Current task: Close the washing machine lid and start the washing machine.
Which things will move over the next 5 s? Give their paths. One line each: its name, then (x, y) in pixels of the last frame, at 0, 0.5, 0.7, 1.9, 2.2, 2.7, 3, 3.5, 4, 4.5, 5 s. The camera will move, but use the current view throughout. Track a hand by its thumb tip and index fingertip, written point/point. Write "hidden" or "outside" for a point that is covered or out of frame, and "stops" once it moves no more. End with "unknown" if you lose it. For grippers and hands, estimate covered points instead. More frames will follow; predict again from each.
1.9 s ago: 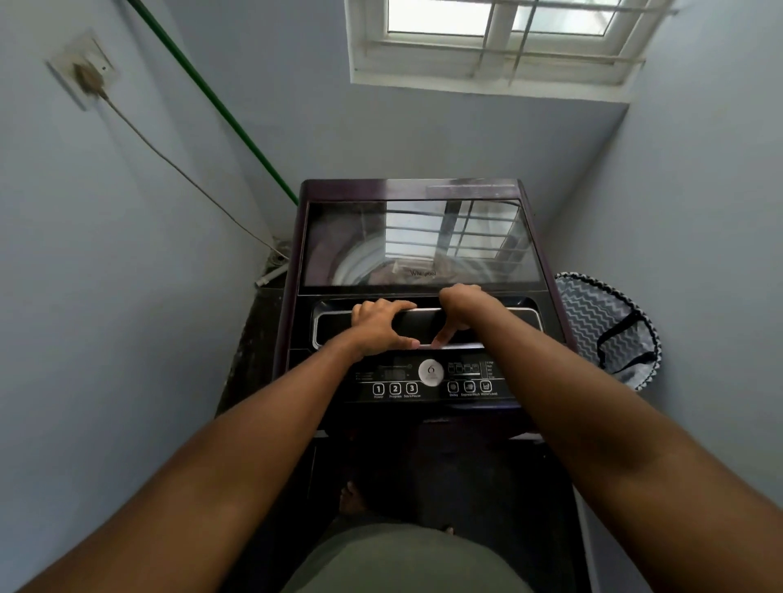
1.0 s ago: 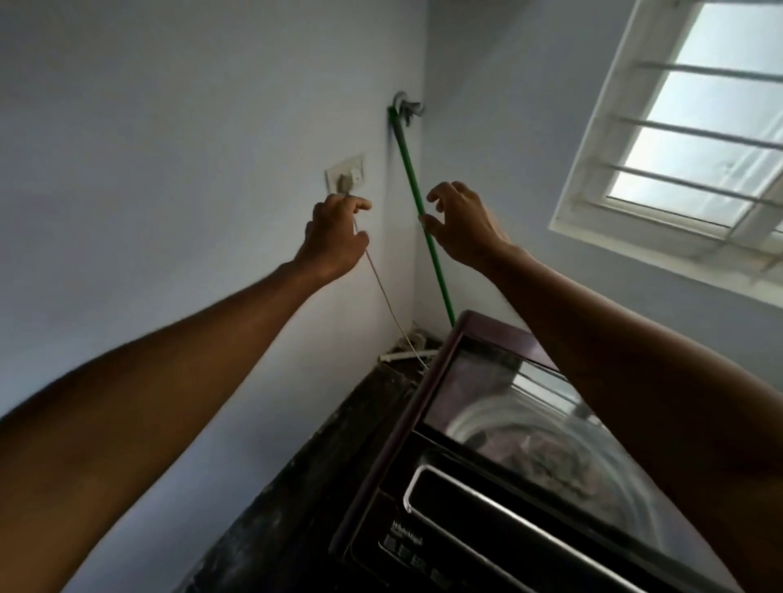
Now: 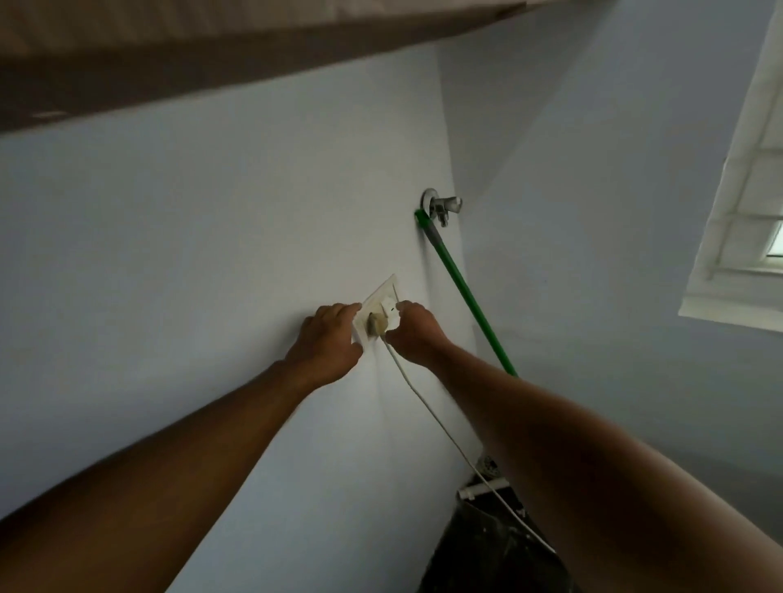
left hand: (360, 339)/(355, 299) (365, 340)/(372, 298) (371, 335)/(373, 295) (471, 322)/(461, 315) (578, 381)/(562, 357) outside outside outside unknown
right hand: (387, 332)/(398, 316) (377, 340)/(386, 317) (372, 337)/(385, 319) (511, 350)/(500, 320) (633, 412)/(611, 362) outside outside unknown

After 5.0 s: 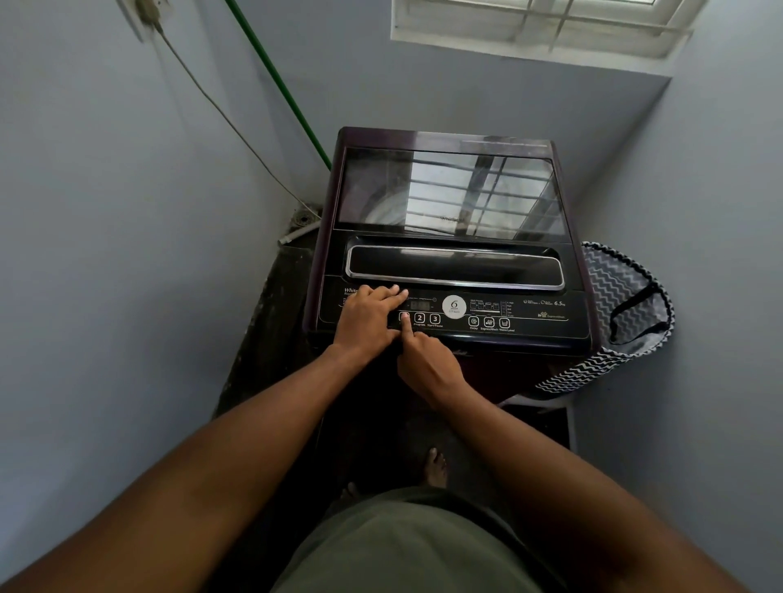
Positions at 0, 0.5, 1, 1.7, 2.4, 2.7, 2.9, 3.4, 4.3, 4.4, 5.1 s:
left hand: (402, 328)/(403, 287) (405, 322)/(405, 287) (418, 327)/(410, 290) (418, 328)/(414, 287) (420, 325)/(416, 289) (414, 321)/(416, 288) (419, 325)/(416, 289) (418, 326)/(416, 289) (419, 330)/(416, 291) (419, 329)/(416, 290) (438, 336)/(431, 291)
right hand: (413, 352)/(409, 310) (405, 337)/(407, 316) (418, 342)/(421, 309) (417, 336)/(422, 306) (423, 342)/(424, 312) (416, 338)/(420, 330) (423, 346)/(422, 311) (420, 341)/(423, 316) (422, 352)/(424, 312) (423, 357)/(422, 314) (436, 338)/(441, 330)

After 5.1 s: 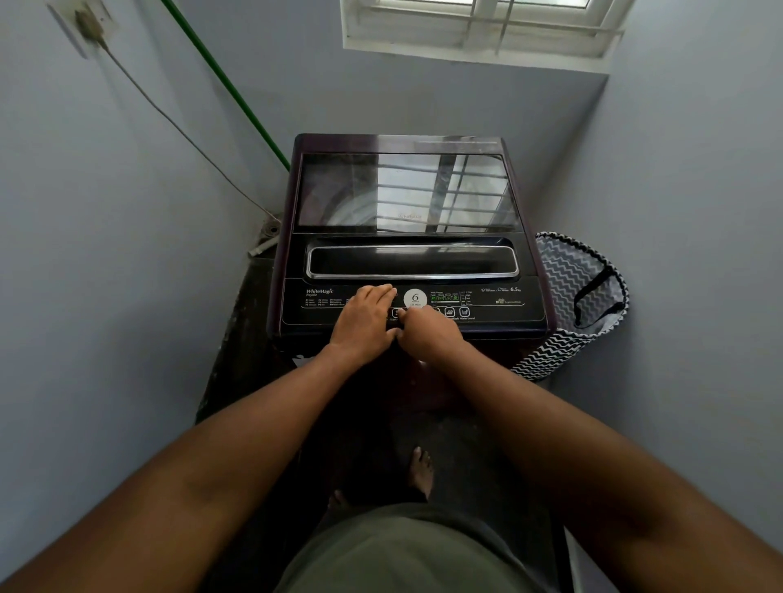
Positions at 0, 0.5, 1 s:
right hand: (398, 330)/(403, 323) (391, 340)/(391, 335) (420, 316)/(418, 306)

